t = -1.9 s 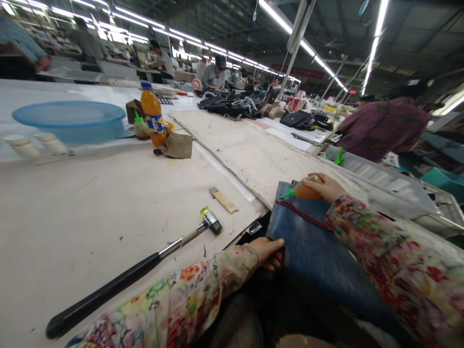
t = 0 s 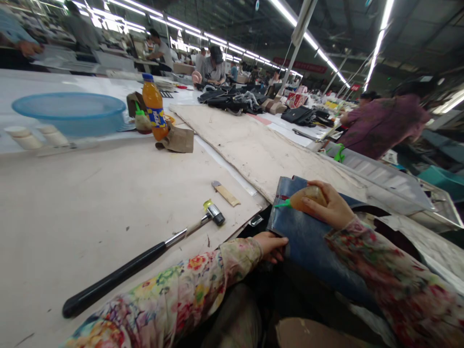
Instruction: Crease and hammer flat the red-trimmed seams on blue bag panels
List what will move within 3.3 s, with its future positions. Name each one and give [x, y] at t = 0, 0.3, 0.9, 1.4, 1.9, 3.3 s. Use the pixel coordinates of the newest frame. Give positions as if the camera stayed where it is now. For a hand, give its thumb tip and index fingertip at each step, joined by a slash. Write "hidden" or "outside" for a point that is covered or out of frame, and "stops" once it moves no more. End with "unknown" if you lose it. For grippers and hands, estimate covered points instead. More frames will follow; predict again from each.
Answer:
amber glue bottle with green nozzle: [303, 199] [303, 189] [302, 174] [306, 175] [307, 193] [357, 235]
left hand: [288, 241]/[287, 247] [289, 241]/[285, 247] [291, 242]/[286, 247] [287, 242]/[286, 247] [288, 242]/[285, 249] [315, 322]/[303, 324]
right hand: [304, 200]/[307, 184] [301, 189]/[306, 176] [298, 170]/[306, 162] [302, 169]/[309, 166] [305, 183]/[306, 180] [366, 232]/[343, 223]

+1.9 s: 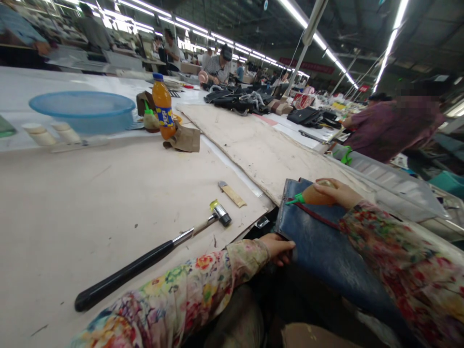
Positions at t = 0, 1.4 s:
amber glue bottle with green nozzle: [315, 195] [369, 241]
left hand: [295, 245]/[293, 252] [326, 329]/[311, 330]
right hand: [314, 185]/[314, 183] [379, 238]/[354, 228]

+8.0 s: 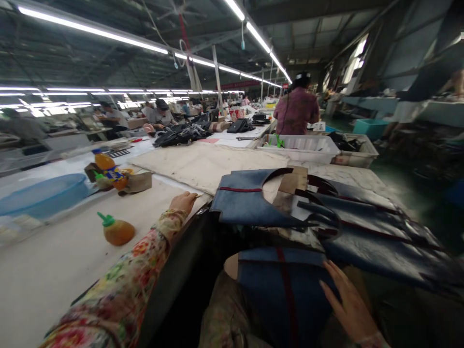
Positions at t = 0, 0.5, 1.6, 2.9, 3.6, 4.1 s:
flat creasing tool with wooden handle: [194, 196] hidden [350, 295] [337, 268] [304, 269] [299, 270]
blue bag panel with crossed red trim: [286, 288] [285, 274] [279, 274] [279, 269] [292, 280] [288, 286]
left hand: [198, 200]/[197, 198] [304, 319]/[309, 311] [316, 281]/[321, 265] [326, 278]/[327, 265] [293, 275]/[295, 263] [282, 288]/[284, 270]
right hand: [324, 285]/[325, 263] [325, 333]/[303, 296] [348, 298]/[339, 280] [343, 277]/[336, 262] [306, 280]/[298, 266] [299, 277]/[292, 265]

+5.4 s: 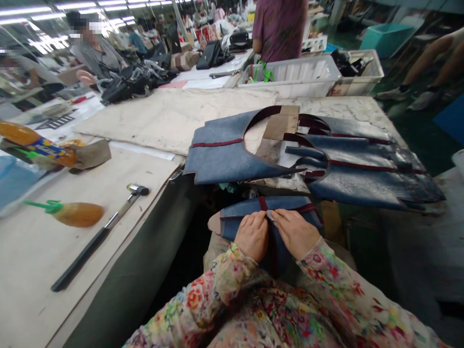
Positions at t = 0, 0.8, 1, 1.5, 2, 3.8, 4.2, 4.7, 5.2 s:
black-handled hammer: [102, 235] [102, 235] [102, 235] [102, 235] [102, 235] [102, 235] [103, 234] [129, 235] [164, 235]
flat creasing tool with wooden handle: [274, 217] [306, 210] [307, 211] [282, 223] [264, 218] [305, 216] [292, 218] [307, 209] [316, 212]
blue bag panel with crossed red trim: [268, 228] [276, 230] [276, 231] [271, 235] [267, 238] [268, 242] [270, 235] stops
left hand: [267, 228]/[270, 219] [273, 227]/[274, 212] [275, 227]/[274, 213] [269, 232]/[269, 215] [257, 232]/[257, 217] [242, 238]/[242, 222] [104, 239]/[96, 235] [133, 244]/[130, 242] unknown
right hand: [276, 222]/[269, 213] [310, 218]/[302, 206] [311, 219]/[304, 206] [288, 231]/[279, 217] [267, 225]/[259, 214] [305, 227]/[304, 200] [294, 227]/[292, 211] [308, 217]/[303, 206] [316, 219]/[313, 208]

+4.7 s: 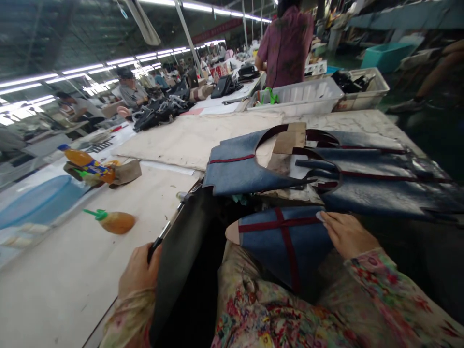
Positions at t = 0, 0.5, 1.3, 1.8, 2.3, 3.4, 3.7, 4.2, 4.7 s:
black-handled hammer: [161, 238] [193, 238] [253, 238] [276, 246] [283, 236] [169, 224] [145, 221] [143, 225] [143, 225]
flat creasing tool with wooden handle: [323, 217] [333, 220] [331, 228] [331, 234] [330, 234] [327, 239] [307, 232] [304, 230] [308, 226]
blue bag panel with crossed red trim: [286, 242] [289, 241] [290, 241] [292, 245] [290, 244] [288, 243] [288, 242] [292, 240] [285, 228]
right hand: [325, 225]/[319, 214] [334, 227]/[330, 216] [333, 236]/[328, 222] [332, 241]/[327, 227] [332, 243]/[328, 229] [330, 242]/[322, 229] [315, 237]/[304, 224] [311, 233]/[302, 221] [310, 226]/[302, 219]

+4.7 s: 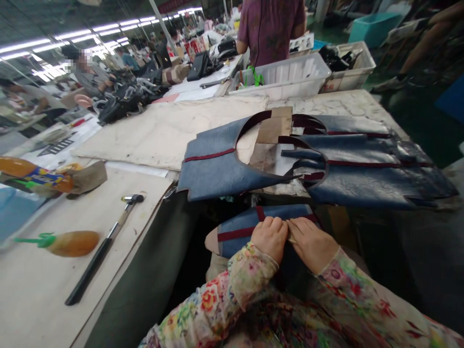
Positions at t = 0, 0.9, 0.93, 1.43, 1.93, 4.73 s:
flat creasing tool with wooden handle: [291, 232] [278, 248] [278, 248] [278, 246] [313, 228] [418, 183]
blue bag panel with crossed red trim: [267, 236] [268, 242] [268, 242] [267, 240] [269, 246] outside
rounded wooden board: [212, 241] [212, 241] [212, 241] [212, 241] [212, 241] [264, 233]
left hand: [285, 233]/[285, 228] [266, 250]/[268, 232] [266, 249]/[268, 232] [266, 245]/[270, 234] [251, 249]/[253, 233] [243, 230]/[246, 220]
right hand: [292, 233]/[285, 224] [285, 248]/[276, 232] [284, 248]/[275, 232] [284, 243]/[274, 231] [315, 235]/[310, 222] [395, 177]/[388, 183]

